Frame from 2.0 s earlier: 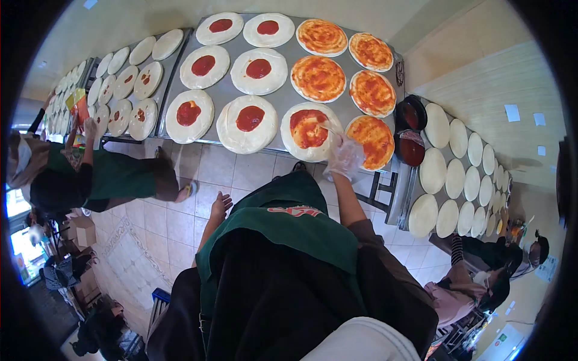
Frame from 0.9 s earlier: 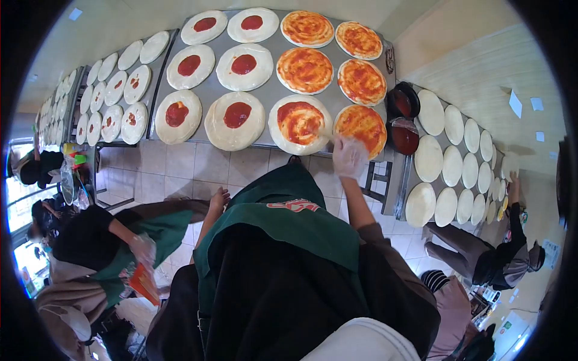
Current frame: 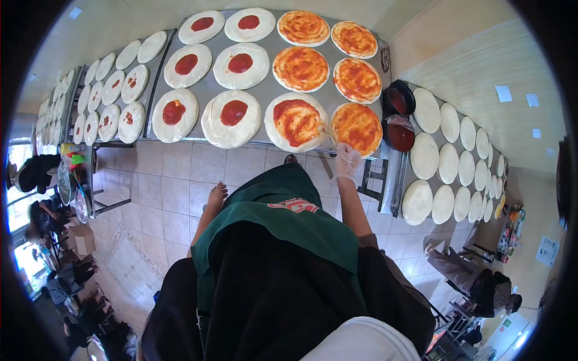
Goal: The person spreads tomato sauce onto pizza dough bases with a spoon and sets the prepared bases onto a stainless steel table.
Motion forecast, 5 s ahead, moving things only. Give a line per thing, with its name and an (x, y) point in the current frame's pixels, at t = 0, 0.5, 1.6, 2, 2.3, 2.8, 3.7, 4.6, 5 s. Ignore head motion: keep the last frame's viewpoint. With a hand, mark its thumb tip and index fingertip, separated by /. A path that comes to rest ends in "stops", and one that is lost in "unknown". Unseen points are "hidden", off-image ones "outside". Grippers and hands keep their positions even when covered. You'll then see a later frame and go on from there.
clear plastic spoon: (329, 134) (320, 149) (303, 121) (322, 119) (325, 120) (311, 117) (305, 103) (302, 102) (292, 110)
left hand: (219, 181)/(226, 186) (217, 182)/(224, 187) (259, 135)/(269, 140) (249, 120)/(270, 127) (255, 103)/(285, 114) (256, 92)/(290, 103) (245, 85)/(284, 95) (244, 85)/(283, 94) (241, 90)/(281, 93)
right hand: (343, 143)/(341, 146) (331, 152)/(332, 155) (317, 120)/(320, 120) (336, 128)/(338, 129) (336, 127)/(337, 128) (326, 126)/(325, 125) (315, 112)/(315, 114) (309, 110)/(311, 111) (304, 114)/(306, 113)

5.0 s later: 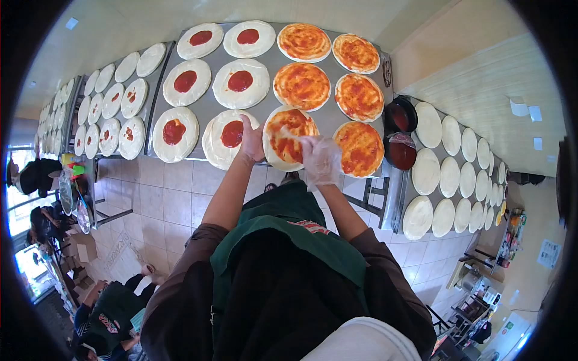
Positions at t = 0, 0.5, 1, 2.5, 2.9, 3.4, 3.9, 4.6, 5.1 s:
clear plastic spoon: (293, 135) (323, 144) (326, 149) (317, 127) (319, 127) (313, 95) (315, 100) (292, 101) (262, 97)
pizza dough base with sauce: (290, 138) (295, 151) (294, 149) (267, 113) (261, 114) (262, 119) (260, 120) (258, 117) (264, 118)
left hand: (240, 113)/(280, 115) (271, 141)/(286, 135) (283, 135)/(299, 130) (259, 98)/(281, 89) (249, 98)/(273, 88) (242, 102)/(269, 91) (238, 102)/(267, 90) (236, 100)/(270, 85) (232, 95)/(268, 79)
right hand: (304, 139)/(306, 138) (337, 152)/(337, 152) (341, 159)/(342, 159) (341, 139)/(342, 136) (347, 135)/(344, 132) (344, 101)/(343, 100) (343, 111)/(344, 106) (316, 111)/(315, 106) (293, 103)/(292, 101)

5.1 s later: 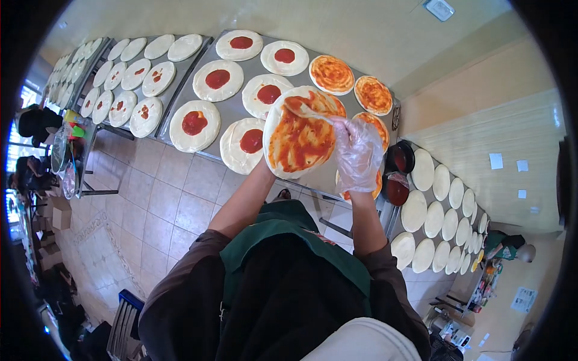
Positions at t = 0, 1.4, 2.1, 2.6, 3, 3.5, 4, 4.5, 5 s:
clear plastic spoon: (312, 114) (307, 131) (329, 115) (341, 111) (343, 105) (346, 105) (322, 106) (294, 120) (297, 125)
pizza dough base with sauce: (303, 132) (299, 135) hidden hidden hidden hidden hidden (289, 133) (285, 131)
right hand: (337, 125)/(335, 123) (330, 142)/(330, 139) (351, 125)/(350, 123) (360, 126)/(359, 125) (365, 121)/(364, 124) (363, 123)/(361, 128) (341, 123)/(340, 122) (317, 135)/(316, 129) (320, 134)/(317, 132)

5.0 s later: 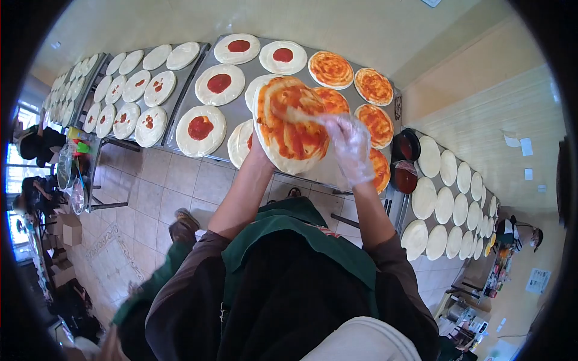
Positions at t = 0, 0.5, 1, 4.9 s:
clear plastic spoon: (303, 116) (311, 150) (316, 148) (371, 138)
pizza dough base with sauce: (291, 124) (278, 119) (281, 117) (309, 106)
left hand: (268, 99)/(291, 91) (244, 98)/(270, 85) (240, 103)/(269, 84) (272, 99)/(301, 83)
right hand: (326, 123)/(322, 122) (339, 155)/(337, 150) (336, 151)/(333, 149) (392, 154)/(393, 149)

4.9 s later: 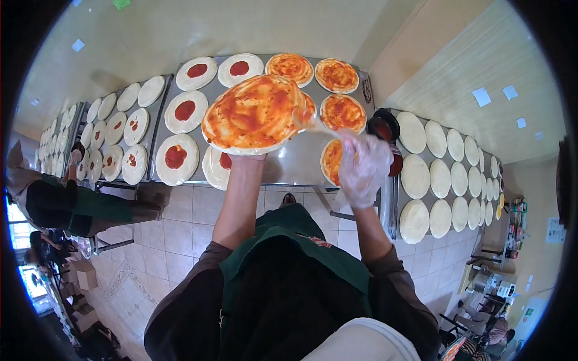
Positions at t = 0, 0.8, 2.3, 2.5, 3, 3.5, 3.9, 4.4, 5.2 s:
clear plastic spoon: (320, 128) (358, 111) (376, 155) (371, 158) (365, 171) (354, 169) (360, 165) (342, 162) (285, 150)
pizza dough base with sauce: (254, 115) hidden hidden hidden hidden (291, 163) stops
right hand: (347, 138)/(347, 133) (383, 118)/(380, 117) (384, 170)/(376, 166) (378, 174)/(369, 169) (376, 181)/(373, 184) (367, 179)/(366, 179) (372, 174)/(370, 172) (352, 168)/(351, 166) (295, 150)/(298, 152)

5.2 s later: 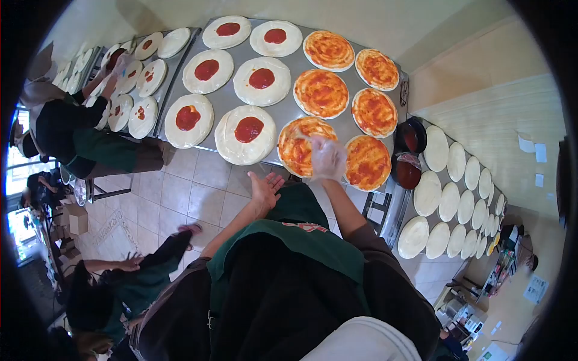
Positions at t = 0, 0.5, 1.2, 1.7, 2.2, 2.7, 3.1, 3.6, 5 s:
clear plastic spoon: (305, 137) (332, 134) (333, 155) (327, 156) (297, 71) (281, 33) (274, 36) (284, 31) (285, 31)
left hand: (246, 170)/(274, 172) (257, 164)/(287, 171) (258, 152)/(285, 161) (257, 137)/(275, 146) (223, 43)/(239, 47) (216, 35)/(230, 39) (219, 35)/(234, 38) (226, 36)/(239, 40) (243, 28)/(266, 30)
right hand: (315, 141)/(318, 142) (341, 140)/(343, 140) (345, 167)/(345, 165) (342, 166)/(343, 163) (316, 79)/(314, 80) (289, 38)/(292, 38) (285, 40)/(287, 42) (293, 33)/(296, 35) (296, 34)/(296, 36)

